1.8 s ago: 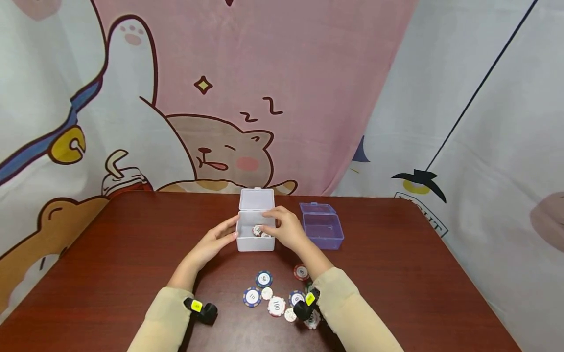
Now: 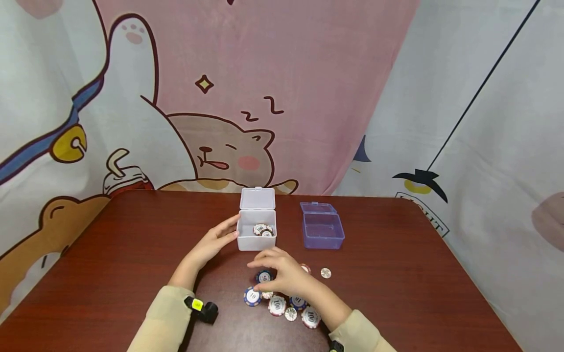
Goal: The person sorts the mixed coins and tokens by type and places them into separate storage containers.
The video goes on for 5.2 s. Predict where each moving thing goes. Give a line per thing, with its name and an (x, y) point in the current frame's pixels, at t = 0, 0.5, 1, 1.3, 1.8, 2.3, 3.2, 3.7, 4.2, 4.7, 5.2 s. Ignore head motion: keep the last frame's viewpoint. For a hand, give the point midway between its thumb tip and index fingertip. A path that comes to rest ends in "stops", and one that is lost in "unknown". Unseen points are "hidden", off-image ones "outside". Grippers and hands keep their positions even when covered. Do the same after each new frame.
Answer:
purple-blue poker chip: (253, 296) (253, 296) (252, 297) (252, 297) (253, 298) (253, 290) (265, 263) (264, 245) (264, 227) (264, 220) (263, 221)
right hand: (256, 278) (255, 293) (254, 301) (254, 303) (254, 302) (256, 294) (267, 265) (266, 248) (265, 229) (266, 221) (266, 221)

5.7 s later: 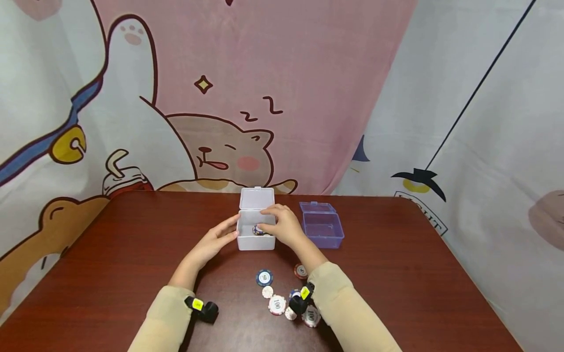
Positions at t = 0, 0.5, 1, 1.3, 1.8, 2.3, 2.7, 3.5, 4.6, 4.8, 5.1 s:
red poker chip: (300, 271) (300, 271) (300, 271) (300, 271) (300, 271) (300, 271) (300, 271) (302, 271) (293, 262) (290, 258) (285, 249)
right hand: (265, 220) (269, 226) (274, 238) (281, 248) (291, 261) (303, 268) (306, 271) (306, 272) (297, 264) (294, 260) (289, 250)

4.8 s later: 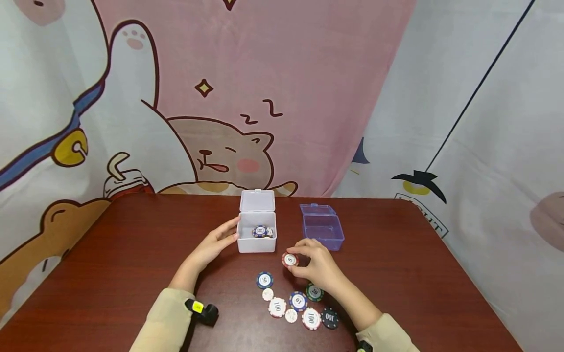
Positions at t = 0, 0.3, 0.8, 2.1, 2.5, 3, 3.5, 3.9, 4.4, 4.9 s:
red poker chip: (290, 260) (285, 251) (275, 236) (262, 222) (262, 224) (261, 230) stops
right hand: (294, 262) (289, 252) (279, 237) (267, 223) (266, 224) (266, 223) (266, 231) (267, 245) (265, 262) (265, 275)

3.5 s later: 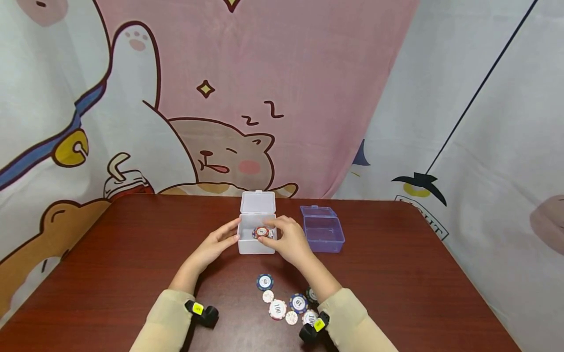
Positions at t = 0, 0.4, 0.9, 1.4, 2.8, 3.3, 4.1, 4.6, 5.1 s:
blue poker chip: (265, 283) (265, 283) (265, 283) (265, 283) (265, 282) (265, 277) (267, 252) (264, 236) (263, 228)
right hand: (267, 232) (267, 246) (266, 264) (265, 277) (266, 284) (267, 279) (268, 253) (265, 238) (263, 228)

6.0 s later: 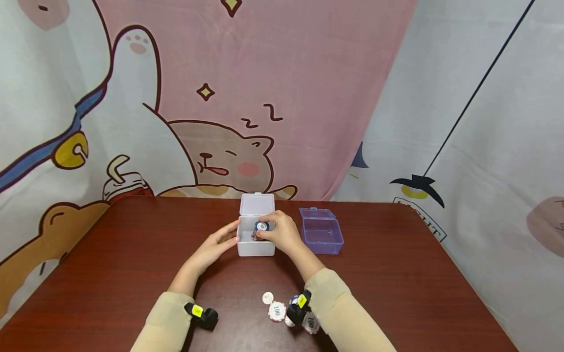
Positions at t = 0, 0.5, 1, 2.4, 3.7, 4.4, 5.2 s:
right hand: (264, 227) (265, 226) (269, 230) (276, 274) (282, 306) (282, 314) (283, 311)

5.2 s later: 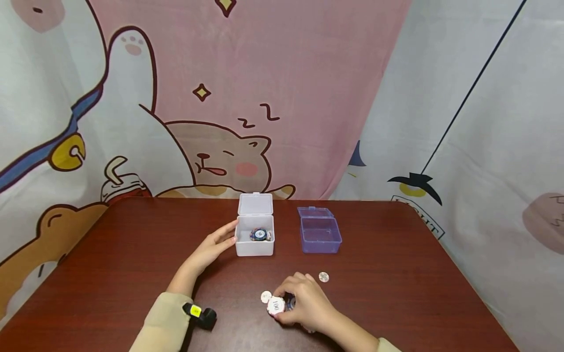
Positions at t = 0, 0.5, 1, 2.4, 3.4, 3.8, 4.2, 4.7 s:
white poker chip with red edge marks: (276, 305) (276, 288) (274, 267) (260, 226) (258, 234) stops
right hand: (281, 310) (281, 292) (279, 271) (266, 228) (264, 227) (265, 227) (269, 234) (277, 245)

